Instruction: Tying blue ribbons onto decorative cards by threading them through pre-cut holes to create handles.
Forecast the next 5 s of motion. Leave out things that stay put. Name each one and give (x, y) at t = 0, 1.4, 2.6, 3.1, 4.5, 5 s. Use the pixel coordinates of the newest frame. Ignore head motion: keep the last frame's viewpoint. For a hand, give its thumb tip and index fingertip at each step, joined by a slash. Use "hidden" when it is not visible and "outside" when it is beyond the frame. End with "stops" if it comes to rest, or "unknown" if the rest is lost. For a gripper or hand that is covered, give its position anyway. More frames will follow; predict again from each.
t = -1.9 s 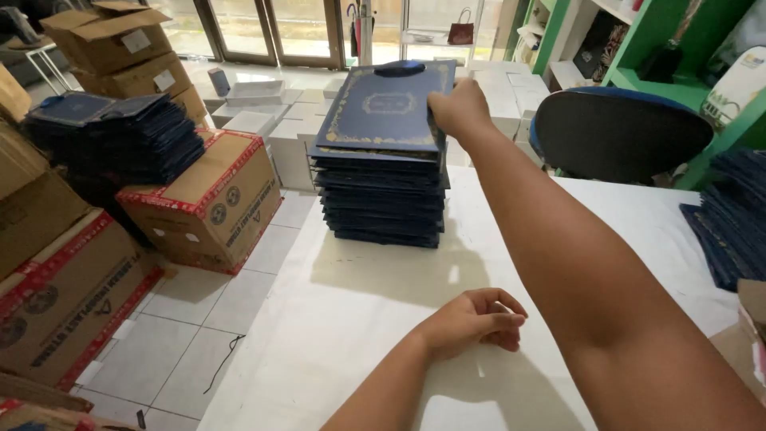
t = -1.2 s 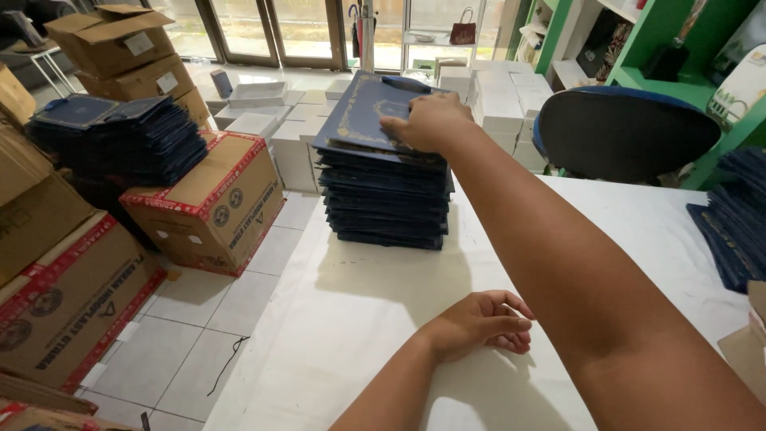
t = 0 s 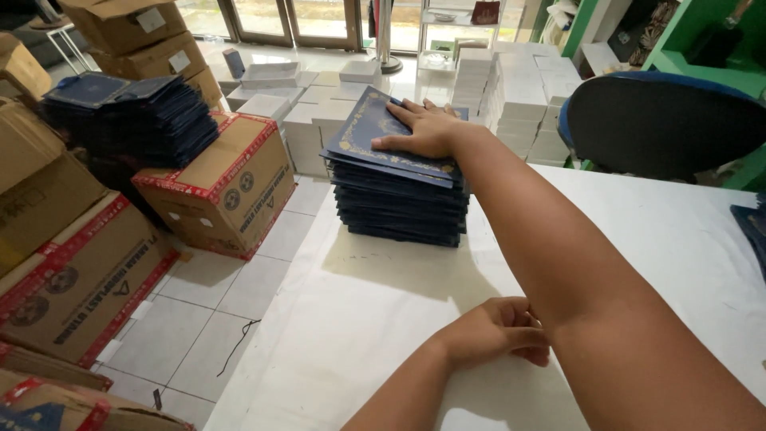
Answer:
navy gold-bordered card bag with ribbon handle: (397, 133) (413, 105) stops
navy gold-bordered Thank You card bag: hidden hidden outside (602, 401) outside outside
blue satin ribbon: hidden hidden hidden hidden (606, 420) (618, 331)
left hand: (553, 336)/(555, 333) (537, 333)/(538, 326) (531, 322)/(536, 319) (529, 297)/(528, 281) (615, 390)/(610, 360) (611, 374)/(600, 332)
right hand: (374, 142)/(386, 103) (612, 131)/(616, 76) outside outside (625, 406)/(620, 404) (680, 313)/(679, 325)

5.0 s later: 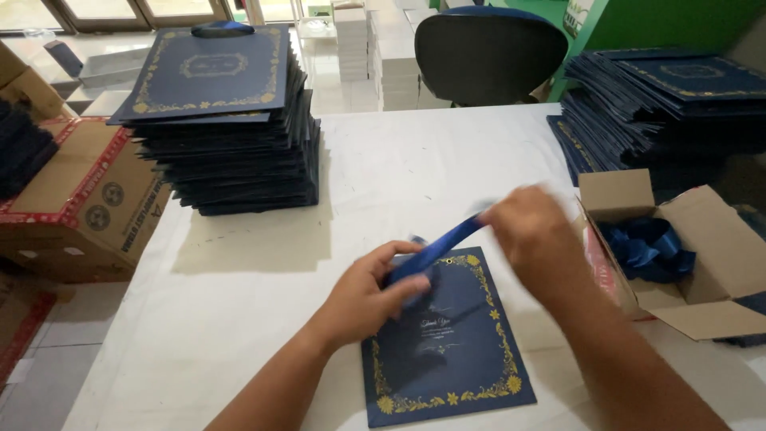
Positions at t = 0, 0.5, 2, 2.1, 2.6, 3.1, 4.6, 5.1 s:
blue satin ribbon: (440, 247) (514, 248) (539, 258) (539, 259) (542, 260) (537, 257) (538, 258) (548, 261)
left hand: (430, 284)/(425, 251) (409, 299)/(405, 311) (413, 261)/(411, 254) (413, 262)/(414, 259) (415, 266)/(415, 263) (417, 266)/(418, 253) (406, 272)/(414, 271) (416, 277)/(420, 273)
right hand: (485, 218)/(488, 228) (408, 290)/(389, 253) (431, 260)/(428, 258) (430, 266)/(428, 259) (418, 267)/(412, 259) (424, 263)/(422, 270) (419, 284)/(420, 286) (421, 269)/(412, 274)

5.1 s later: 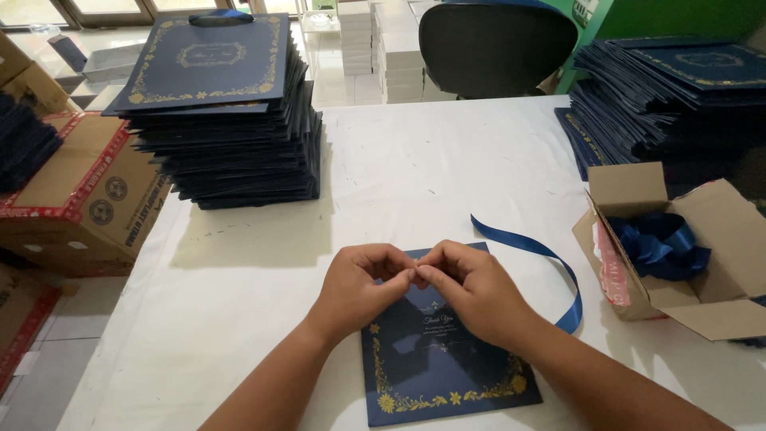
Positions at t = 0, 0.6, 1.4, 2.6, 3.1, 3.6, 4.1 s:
navy gold-bordered Thank You card bag: (444, 332) (444, 332) (444, 329) (428, 372) (431, 375) (434, 380) (424, 382)
left hand: (419, 274)/(423, 270) (414, 268)/(418, 271) (415, 271)/(415, 241) (401, 298)/(418, 283) (395, 293)/(417, 282) (392, 294)/(411, 285) (402, 295)/(410, 278)
right hand: (423, 266)/(415, 271) (426, 274)/(425, 271) (434, 258)/(434, 260) (424, 287)/(428, 289) (430, 298)/(434, 299) (417, 299)/(425, 300) (419, 302)/(426, 305)

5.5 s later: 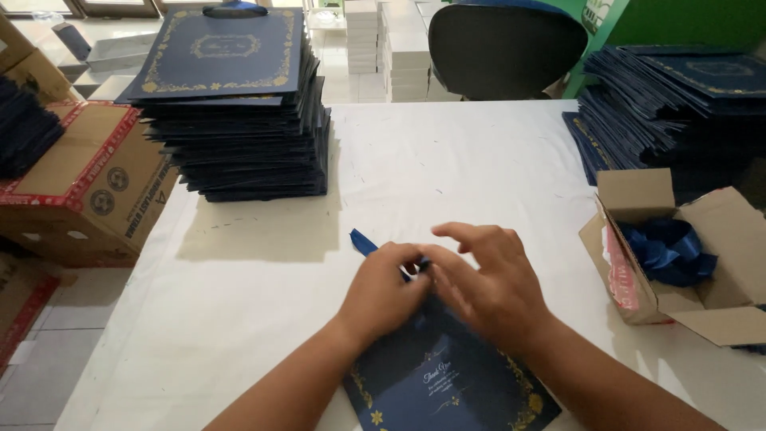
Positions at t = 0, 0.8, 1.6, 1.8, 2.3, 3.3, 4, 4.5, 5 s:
blue satin ribbon: (407, 268) (393, 222) (445, 275) (456, 277) (447, 269) (436, 260) (448, 271) (440, 267) (454, 267)
left hand: (434, 274)/(436, 266) (321, 186)/(336, 173) (448, 269)/(441, 274) (449, 270)/(440, 280) (439, 255)/(434, 269) (432, 261)/(434, 248) (425, 269)/(433, 260) (427, 272)/(425, 258) (433, 265)/(430, 246)
right hand: (435, 266)/(421, 253) (455, 225)/(452, 241) (441, 266)/(445, 219) (455, 254)/(453, 215) (431, 274)/(435, 253) (442, 261)/(439, 265) (440, 267)/(430, 262) (439, 268)/(429, 265) (435, 262)/(433, 263)

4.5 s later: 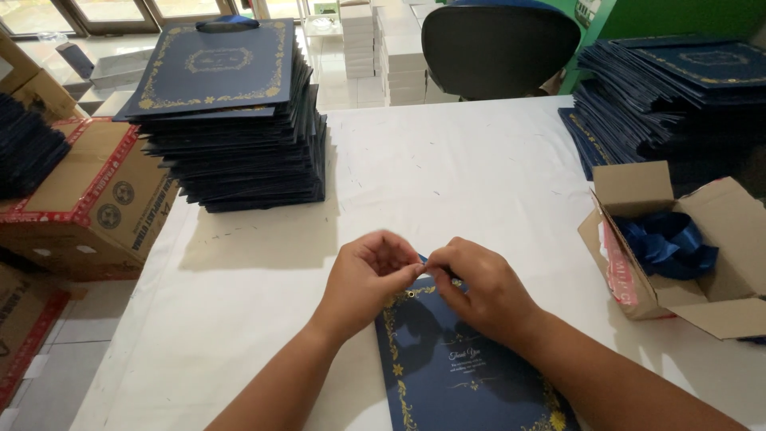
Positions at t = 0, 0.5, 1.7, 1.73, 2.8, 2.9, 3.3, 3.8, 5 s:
navy gold-bordered Thank You card bag: (463, 360) (463, 360) (463, 344) (466, 338) (470, 333) (470, 334) (465, 338) (439, 374) (439, 374)
blue satin ribbon: (436, 267) (449, 267) (457, 237) (454, 236) (453, 225) (451, 226) (450, 230) (427, 266) (430, 248)
left hand: (423, 272)/(420, 259) (427, 266)/(425, 247) (405, 284)/(402, 283) (409, 282)/(400, 283) (394, 272)/(414, 280) (403, 280)/(414, 281) (406, 278)/(406, 272) (347, 228)/(335, 213) (399, 266)/(393, 274)
right hand: (434, 269)/(425, 265) (431, 262)/(429, 263) (428, 272)/(435, 274) (428, 278)/(434, 280) (424, 289)/(437, 293) (424, 291)/(435, 297) (414, 304)/(423, 292) (486, 223)/(463, 221) (443, 266)/(447, 266)

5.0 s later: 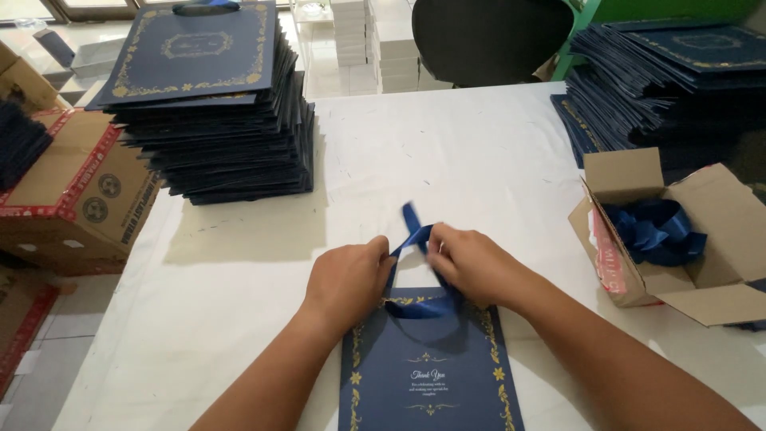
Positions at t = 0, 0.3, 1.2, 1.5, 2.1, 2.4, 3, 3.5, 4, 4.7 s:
blue satin ribbon: (418, 239) (424, 228) (410, 236) (392, 193) (418, 249) (398, 236) (400, 233) (406, 227) (412, 246) (407, 245)
left hand: (386, 258)/(380, 266) (382, 241)/(367, 258) (385, 255)/(371, 244) (360, 225)/(365, 217) (383, 218)/(387, 215) (395, 226)/(402, 226) (399, 228)/(406, 232) (395, 228)/(401, 223) (398, 242)/(405, 223) (399, 247)/(407, 224)
right hand: (431, 257)/(436, 258) (436, 225)/(443, 220) (426, 248)/(440, 240) (424, 236)/(427, 223) (419, 236)/(419, 232) (411, 236)/(411, 236) (407, 236)/(419, 202) (414, 228)/(414, 237) (405, 246)/(407, 252) (408, 245)/(414, 251)

